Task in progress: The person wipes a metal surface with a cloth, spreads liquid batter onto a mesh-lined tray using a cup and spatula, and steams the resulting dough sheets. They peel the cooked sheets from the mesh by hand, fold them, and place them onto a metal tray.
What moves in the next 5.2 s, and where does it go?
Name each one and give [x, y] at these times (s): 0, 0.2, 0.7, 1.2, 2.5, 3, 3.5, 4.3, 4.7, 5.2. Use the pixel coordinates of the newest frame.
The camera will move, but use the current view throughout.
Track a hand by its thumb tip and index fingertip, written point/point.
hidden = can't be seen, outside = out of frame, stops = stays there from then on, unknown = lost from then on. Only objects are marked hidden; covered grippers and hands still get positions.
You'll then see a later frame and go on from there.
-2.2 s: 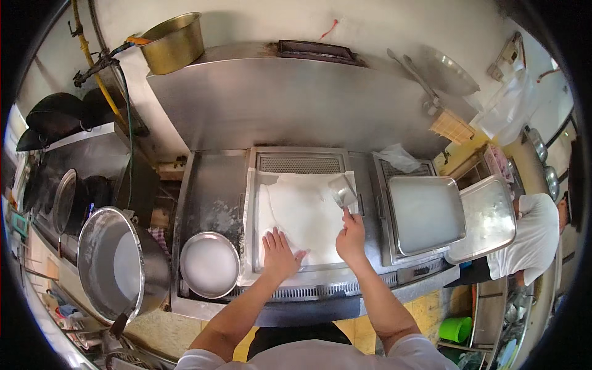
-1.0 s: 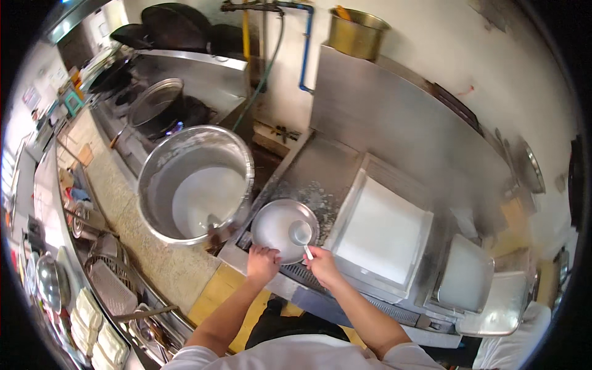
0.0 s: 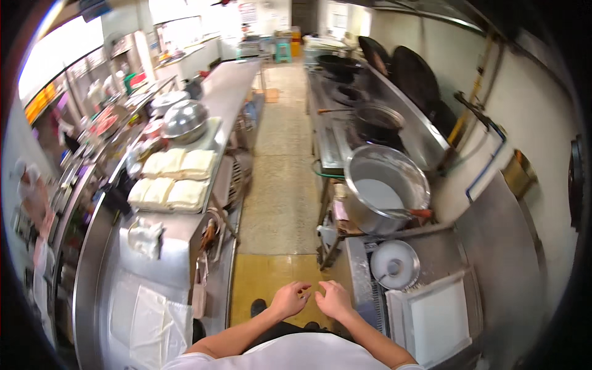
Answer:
steel steamer lid: [155, 252] [155, 252] [160, 247] [165, 252] [428, 350] [452, 325] [450, 317] stops
small white towel: [145, 238] [145, 238] [145, 238] [152, 244] [445, 344] [470, 318] [466, 310] stops
left hand: [309, 295]/[308, 286] [266, 289]/[262, 279] [164, 269]/[158, 264] [159, 264]/[153, 257] [374, 354]/[385, 344] [389, 313]/[395, 306] [397, 298]/[402, 292] [408, 311]/[414, 304] [357, 341]/[360, 330] [281, 353]/[275, 341]
right hand: [317, 293]/[323, 283] [272, 286]/[276, 275] [156, 244]/[157, 235] [159, 243]/[159, 238] [442, 356]/[449, 355] [469, 324]/[474, 329] [466, 316]/[469, 322] [460, 319]/[465, 321] [381, 335]/[383, 335] [289, 348]/[291, 342]

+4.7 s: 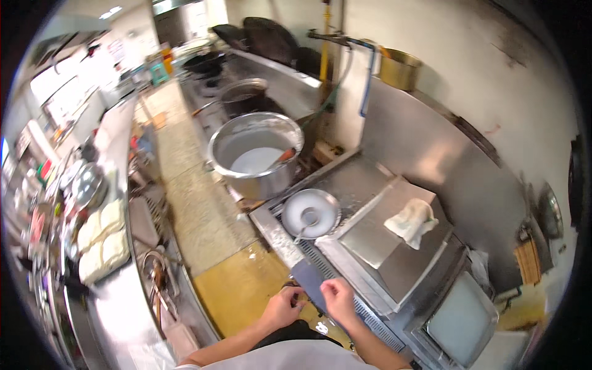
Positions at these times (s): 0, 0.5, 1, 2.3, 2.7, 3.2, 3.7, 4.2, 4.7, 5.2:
large white steaming cloth: [155, 357] [155, 357] outside outside [290, 362] outside [505, 324] [464, 305] [480, 304] [470, 320]
left hand: [304, 303]/[301, 291] [246, 345]/[236, 337] outside outside outside outside [500, 293]/[503, 284] [432, 323]/[432, 319] [471, 321]/[471, 320] [504, 293]/[502, 291]
right hand: [325, 287]/[328, 285] [249, 337]/[248, 331] outside [256, 331]/[255, 333] outside outside [509, 347]/[511, 344] [448, 341]/[453, 331] [470, 325]/[471, 320] [469, 334]/[470, 328]

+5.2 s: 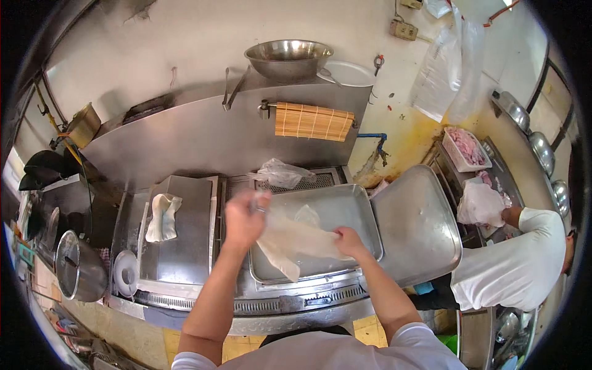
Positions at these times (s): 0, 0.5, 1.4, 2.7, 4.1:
left hand: [269, 197]/[266, 197] [268, 226]/[277, 212] [235, 229]/[242, 216] [250, 220]/[255, 208] [235, 236]/[242, 219]

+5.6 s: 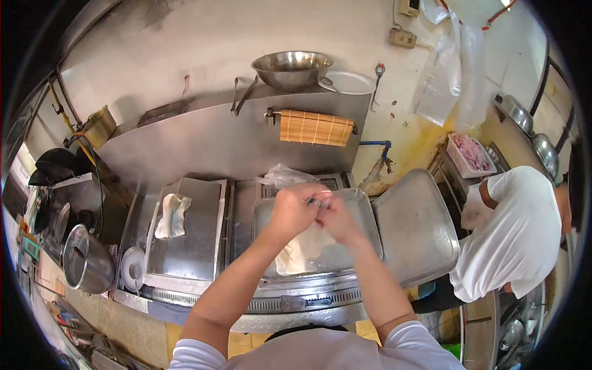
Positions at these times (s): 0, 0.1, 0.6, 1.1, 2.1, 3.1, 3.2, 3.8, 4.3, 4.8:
large white steaming cloth: [303, 245] [292, 248] [291, 256] [301, 260] [293, 246] [296, 234] [302, 245] [301, 254] [299, 237] [284, 239]
left hand: [318, 198]/[318, 193] [299, 202]/[301, 194] [275, 230]/[283, 222] [289, 264]/[286, 263] [315, 224]/[313, 216] [260, 199]/[267, 189] [280, 216]/[290, 207] [281, 258]/[278, 256] [261, 206]/[265, 197] [231, 219]/[238, 205]
right hand: [310, 214]/[305, 209] [307, 232]/[303, 231] [300, 243]/[296, 239] [335, 257]/[338, 252] [319, 206]/[314, 203] [330, 232]/[325, 228] [312, 225]/[305, 221] [335, 255]/[334, 253] [337, 234]/[335, 233] [331, 242]/[328, 242]

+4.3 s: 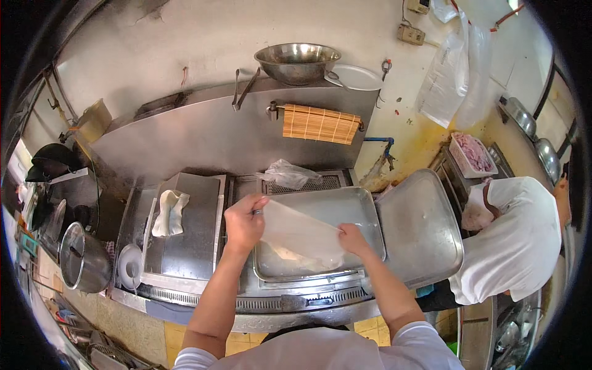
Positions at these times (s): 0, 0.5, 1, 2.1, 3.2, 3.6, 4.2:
large white steaming cloth: [300, 238] [285, 240] [282, 248] [323, 224] [312, 228] [308, 235] [308, 235]
left hand: [261, 207]/[266, 198] [231, 220]/[237, 206] [231, 233]/[236, 219] [204, 221]/[203, 222] [273, 268]/[275, 262] [279, 298]/[277, 295] [229, 361]/[226, 361]
right hand: [338, 234]/[335, 232] [331, 242]/[329, 241] [337, 247]/[333, 245] [451, 174]/[447, 177] [361, 259]/[361, 256] [299, 290]/[298, 278] [229, 359]/[222, 353]

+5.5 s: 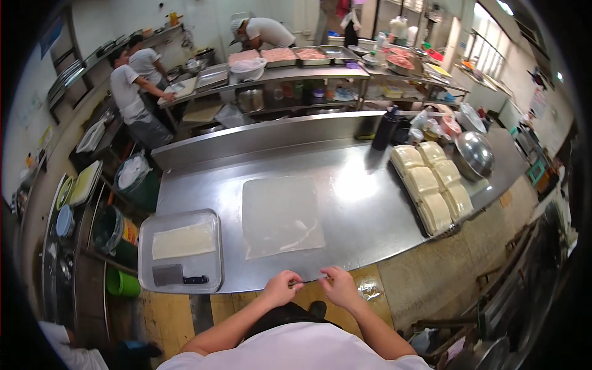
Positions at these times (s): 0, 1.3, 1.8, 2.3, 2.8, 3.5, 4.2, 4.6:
left hand: [301, 286]/[299, 281] [253, 190]/[249, 188] [256, 188]/[250, 185] [255, 188]/[251, 189] [252, 186]/[248, 188] [249, 191]/[246, 192] [248, 224]/[247, 221] [239, 211]/[237, 208]
right hand: [321, 280]/[322, 272] [299, 209]/[301, 205] [301, 206]/[302, 203] [269, 176]/[269, 171] [309, 187]/[308, 188] [315, 180]/[315, 183] [301, 220]/[307, 205] [268, 224]/[276, 208]

